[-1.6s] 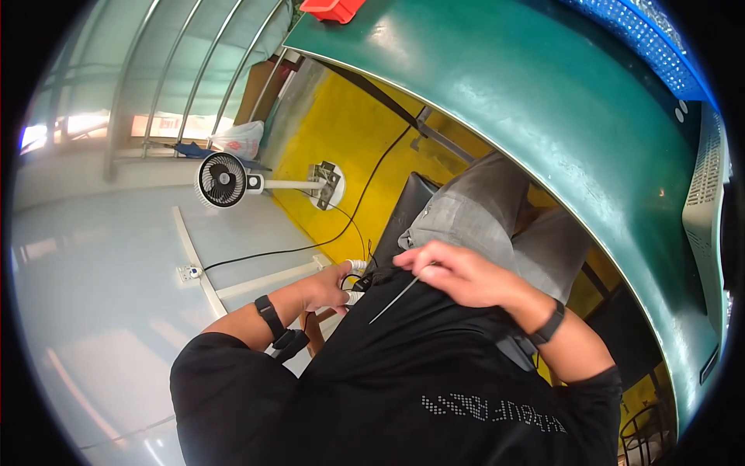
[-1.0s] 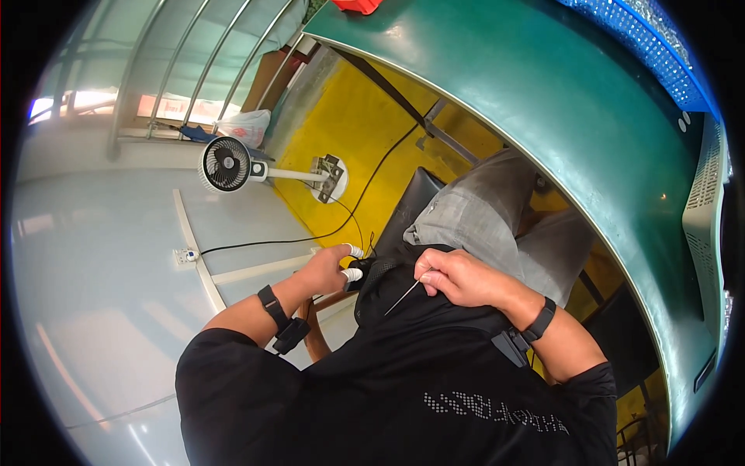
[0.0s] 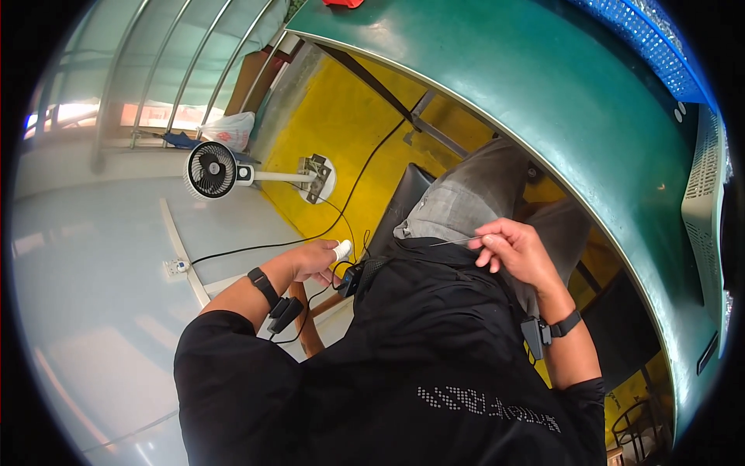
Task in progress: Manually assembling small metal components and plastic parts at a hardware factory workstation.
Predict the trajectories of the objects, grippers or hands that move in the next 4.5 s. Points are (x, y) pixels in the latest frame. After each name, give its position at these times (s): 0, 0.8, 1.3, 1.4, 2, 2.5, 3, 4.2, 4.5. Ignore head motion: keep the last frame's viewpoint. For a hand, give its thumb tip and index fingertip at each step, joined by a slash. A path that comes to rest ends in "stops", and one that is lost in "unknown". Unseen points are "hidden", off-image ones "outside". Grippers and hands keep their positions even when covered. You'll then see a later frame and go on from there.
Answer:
thin metal needle file: (456, 243) (509, 251) (614, 268) (647, 283) (687, 291) (693, 303) (695, 288) (624, 214) (621, 202)
left hand: (350, 251)/(349, 258) (344, 201)/(356, 192) (570, 124)/(602, 124) (637, 90)/(653, 91) (715, 214)/(719, 203) (712, 203)/(714, 196) unknown
right hand: (487, 240)/(478, 240) (521, 263)/(523, 259) (610, 299)/(615, 293) (639, 305)/(645, 301) (670, 304)/(672, 303) (678, 298)/(678, 296) (673, 293)/(676, 290) (617, 257)/(624, 247) (615, 249)/(622, 238)

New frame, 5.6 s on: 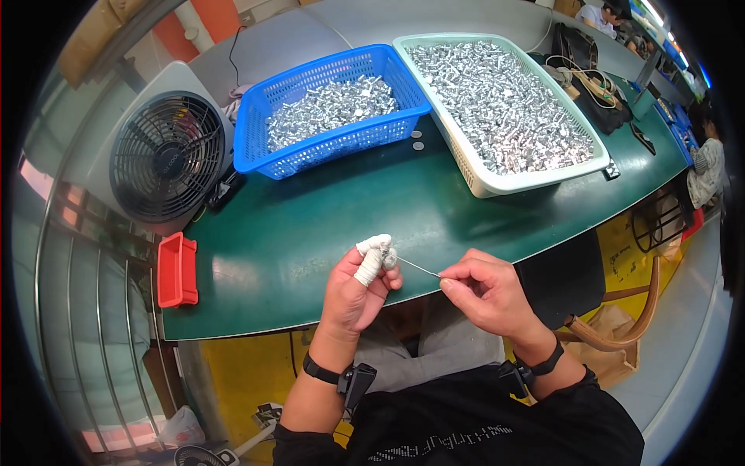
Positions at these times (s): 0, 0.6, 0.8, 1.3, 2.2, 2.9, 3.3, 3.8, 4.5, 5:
thin metal needle file: (425, 270) (416, 272) (418, 277) (419, 277) (407, 274) (410, 282) (419, 278) (417, 280) (404, 278) (394, 280)
small silver metal part: (385, 253) (389, 257) (391, 258) (395, 261) (364, 251) (385, 270) (396, 266) (373, 259) (343, 251) (349, 252)
left hand: (371, 256)/(385, 247) (387, 260)/(392, 260) (386, 267)/(391, 260) (384, 265)/(391, 249) (348, 247)/(369, 246) (372, 260)/(383, 263) (392, 264)/(396, 258) (392, 271)/(394, 269) (330, 252)/(341, 240) (332, 252)/(348, 243)
right hand: (449, 285)/(444, 280) (438, 281)/(434, 275) (436, 288)/(433, 280) (443, 293)/(438, 294) (427, 293)/(427, 292) (428, 292)/(426, 290) (442, 290)/(438, 289) (435, 292)/(432, 290) (433, 298)/(429, 295) (420, 298)/(419, 297)

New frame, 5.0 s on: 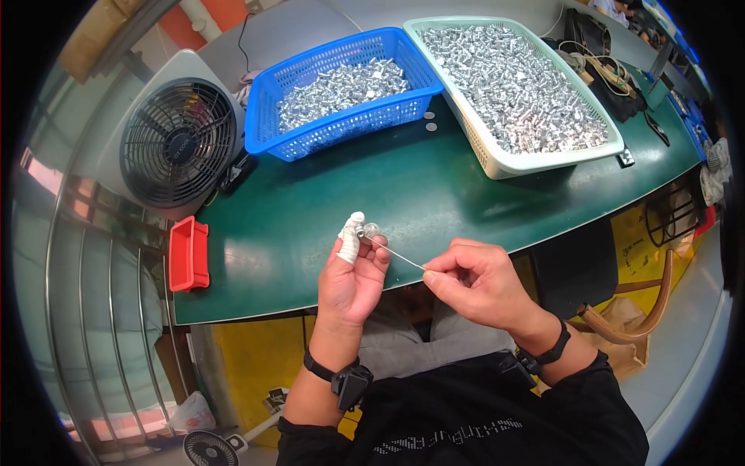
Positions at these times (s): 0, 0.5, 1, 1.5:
left hand: (344, 232)/(360, 223) (346, 235)/(362, 229) (359, 241)/(366, 230) (364, 242)/(367, 232)

